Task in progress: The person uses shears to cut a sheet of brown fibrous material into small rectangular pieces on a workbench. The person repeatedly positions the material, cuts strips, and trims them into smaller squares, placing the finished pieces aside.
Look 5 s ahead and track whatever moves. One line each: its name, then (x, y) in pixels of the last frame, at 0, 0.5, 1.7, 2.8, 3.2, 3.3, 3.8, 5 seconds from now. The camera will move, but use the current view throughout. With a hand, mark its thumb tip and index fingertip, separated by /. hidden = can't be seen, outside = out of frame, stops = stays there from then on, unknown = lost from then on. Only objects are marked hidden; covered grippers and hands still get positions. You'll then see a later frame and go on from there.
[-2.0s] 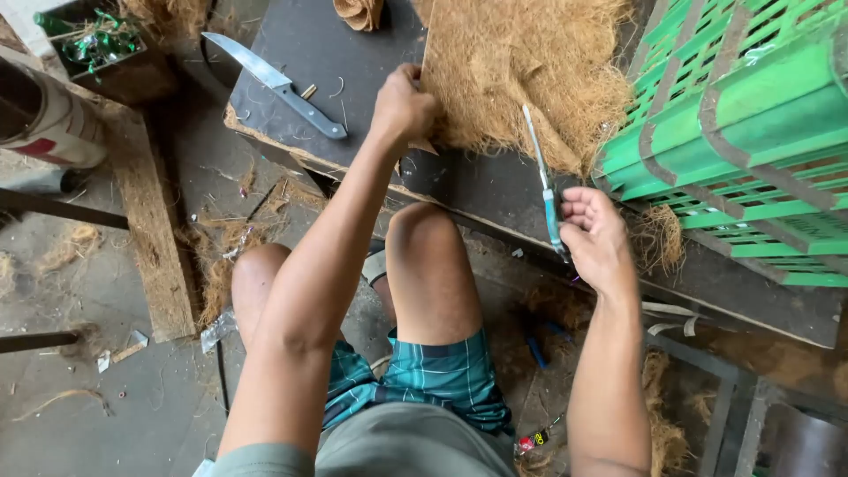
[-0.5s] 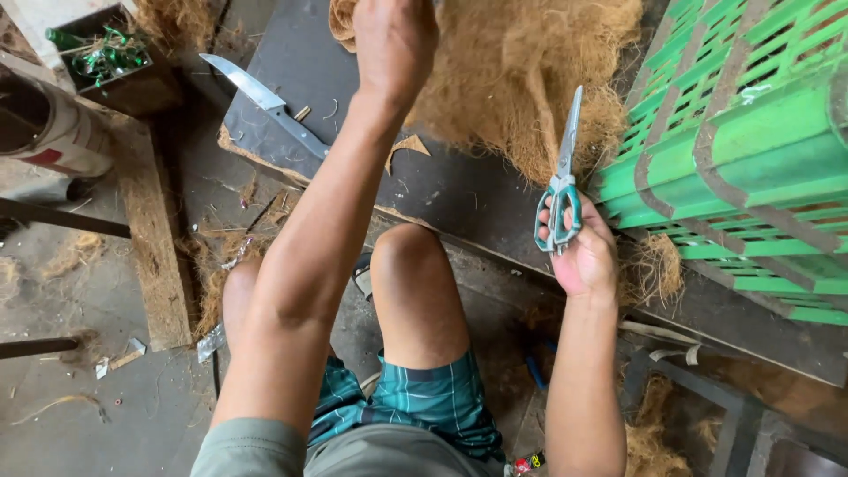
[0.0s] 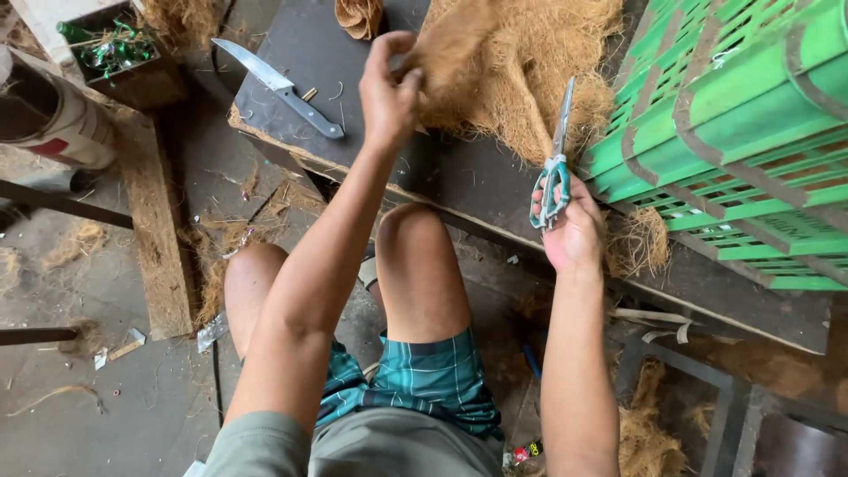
teal-handled shears: (555, 163) (549, 162) (548, 157) (537, 188) (528, 186) (523, 188) (527, 188) (518, 190)
brown fiber strip: (450, 46) (436, 52) (439, 79) (438, 85) (440, 87) (439, 87) (440, 87) (446, 77)
left hand: (413, 66)/(414, 40) (398, 94)/(394, 73) (418, 103)/(409, 99) (424, 129)/(413, 112) (426, 130)/(416, 104) (421, 132)/(415, 106) (431, 119)/(419, 125) (398, 89)/(407, 87)
right hand: (553, 189)/(554, 169) (550, 190)/(551, 168) (546, 187)/(548, 163) (537, 213)/(530, 193) (531, 212)/(525, 198) (528, 215)/(520, 196) (531, 212)/(522, 197) (524, 216)/(518, 193)

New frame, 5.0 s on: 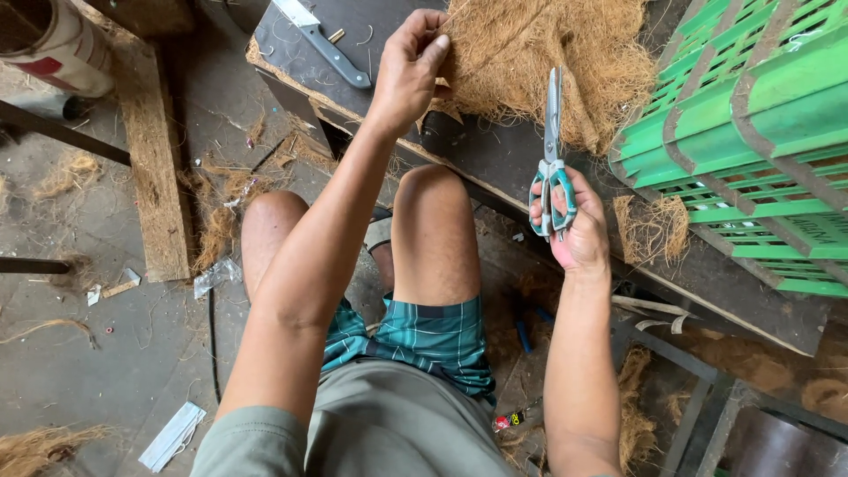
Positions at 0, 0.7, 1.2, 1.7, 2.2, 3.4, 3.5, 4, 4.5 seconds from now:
teal-handled shears: (551, 163) (502, 166) (495, 180) (483, 192) (468, 194) (476, 202) (476, 202) (466, 200) (462, 197)
brown fiber strip: (497, 29) (556, 62) (549, 71) (538, 100) (526, 98) (521, 96) (511, 110) (525, 111) (522, 104)
left hand: (443, 37)/(453, 35) (453, 69)/(472, 40) (476, 101)/(465, 99) (466, 117)/(459, 109) (451, 118)/(446, 105) (442, 133)/(441, 108) (448, 135)/(438, 104) (449, 126)/(439, 112) (446, 121)/(431, 111)
right hand: (554, 190)/(550, 166) (506, 198)/(505, 165) (494, 211)/(496, 176) (482, 226)/(484, 190) (469, 228)/(469, 197) (479, 234)/(478, 202) (478, 236)/(477, 203) (468, 236)/(469, 203) (460, 232)/(465, 200)

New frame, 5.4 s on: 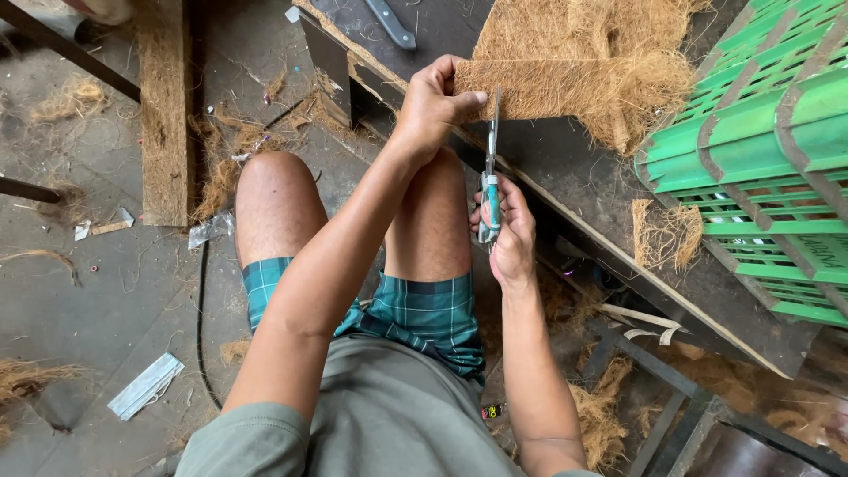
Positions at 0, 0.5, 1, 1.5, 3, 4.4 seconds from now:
teal-handled shears: (490, 174) (491, 174) (490, 173) (491, 170) (501, 156) (491, 162)
small brown fiber squares: hidden hidden hidden hidden (460, 83) (481, 84)
left hand: (489, 97)/(479, 83) (486, 96)/(473, 88) (484, 96)/(472, 88) (484, 94)/(471, 87) (460, 69)/(461, 72) (490, 93)/(466, 95)

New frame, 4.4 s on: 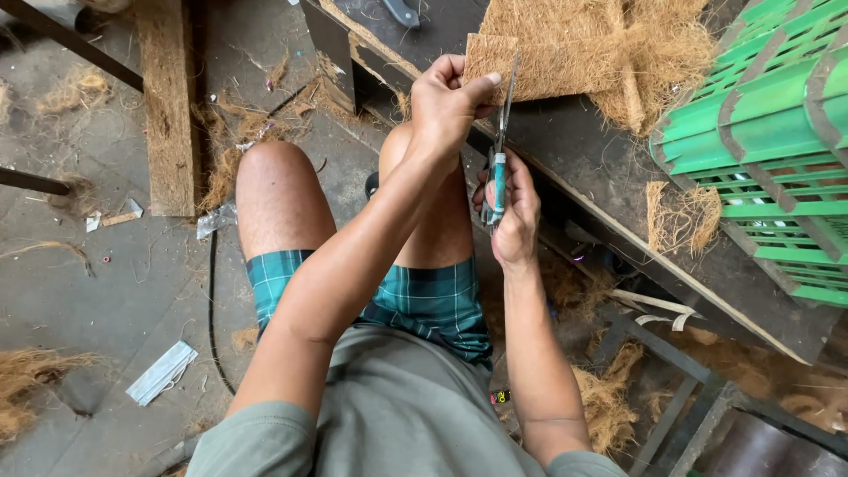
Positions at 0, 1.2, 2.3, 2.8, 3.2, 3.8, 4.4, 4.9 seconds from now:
teal-handled shears: (500, 148) (537, 134) (626, 183) (626, 183) (626, 183) (626, 183) (606, 183) (607, 181)
brown fiber strip: (583, 64) (602, 60) (601, 62) (602, 61) (605, 63) (615, 68) (575, 70) (542, 54)
small brown fiber squares: (489, 66) (491, 68) (535, 76) (515, 72) (515, 74) (528, 80) (478, 86) (453, 72)
left hand: (498, 75)/(473, 78) (487, 75)/(481, 77) (487, 81)/(480, 59) (490, 82)/(489, 65) (500, 80)/(498, 73) (505, 84)/(498, 80) (483, 88)/(474, 95) (458, 72)/(459, 69)
right hand: (493, 185)/(500, 152) (517, 173)/(536, 146) (552, 88)/(548, 79) (533, 81)/(532, 75) (532, 84)/(533, 79) (551, 104)/(550, 102) (614, 190)/(628, 176) (615, 221)/(623, 206)

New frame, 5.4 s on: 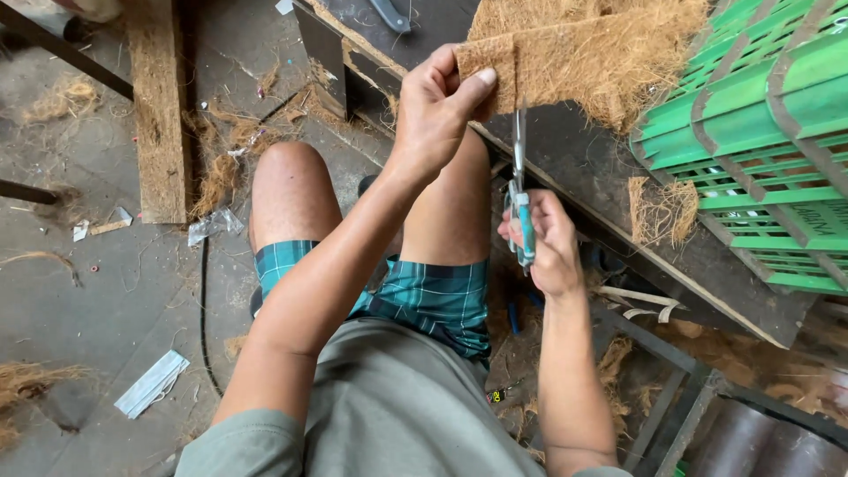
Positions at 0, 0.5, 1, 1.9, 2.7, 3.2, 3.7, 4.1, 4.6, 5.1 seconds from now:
teal-handled shears: (518, 188) (523, 158) (531, 156) (538, 146) (581, 155) (613, 144) (612, 168) stops
brown fiber strip: (576, 61) (594, 49) (609, 41) (612, 27) (612, 27) (612, 27) (580, 71) (614, 58) (586, 54) (622, 49)
small brown fiber squares: (486, 73) (495, 67) (490, 75) (491, 98) (460, 53) (493, 80) (467, 92) (486, 104) (486, 120) (436, 22)
left hand: (490, 73)/(490, 67) (503, 63)/(500, 67) (506, 70)/(499, 73) (512, 90)/(502, 96) (471, 48)/(466, 30) (493, 78)/(489, 71) (462, 90)/(457, 89) (476, 101)/(472, 98) (478, 110)/(477, 109) (426, 7)/(424, 10)
right hand: (512, 229)/(515, 207) (511, 202)/(519, 186) (511, 200)/(522, 190) (509, 188)/(519, 185) (552, 193)/(558, 186) (594, 172)/(611, 164) (552, 115)/(582, 99) (569, 114)/(570, 117) (529, 113)/(531, 117) (590, 97)/(596, 105)

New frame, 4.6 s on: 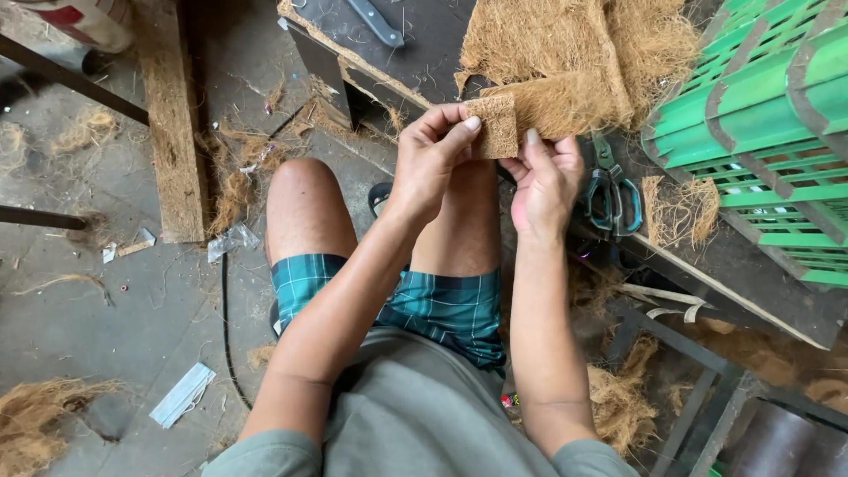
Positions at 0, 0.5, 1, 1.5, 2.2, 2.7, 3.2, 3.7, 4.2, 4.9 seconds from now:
teal-handled shears: (607, 175) (607, 175) (607, 175) (607, 175) (607, 175) (645, 158) (585, 193) (570, 146) (575, 126) (600, 107)
brown fiber strip: (559, 105) (613, 74) (502, 5) (520, 10) (536, 17) (530, 38) (540, 48) (537, 44) (544, 43) (552, 40)
small brown fiber squares: (490, 127) (435, 30) (434, 21) stops
large brown fiber sheet: (580, 42) (580, 42) (580, 42) (580, 42) (580, 42) (580, 42) (580, 42) (580, 42) (580, 42) (640, 55)
left hand: (478, 122)/(477, 121) (420, 20)/(418, 23) (461, 38)/(454, 16) (476, 38)/(489, 43) (491, 50)/(482, 44) (489, 62)/(481, 49) (496, 69)/(486, 55) (493, 70)/(483, 53) (493, 74)/(484, 56) (491, 83)/(478, 60)
right hand: (530, 123)/(534, 126) (597, 99)/(604, 107) (524, 24)/(526, 16) (516, 29)/(522, 20) (558, 67)/(574, 48) (610, 206)/(631, 188) (547, 236)/(544, 205) (532, 188)/(514, 182) (518, 173)/(510, 167) (522, 155)/(516, 153)

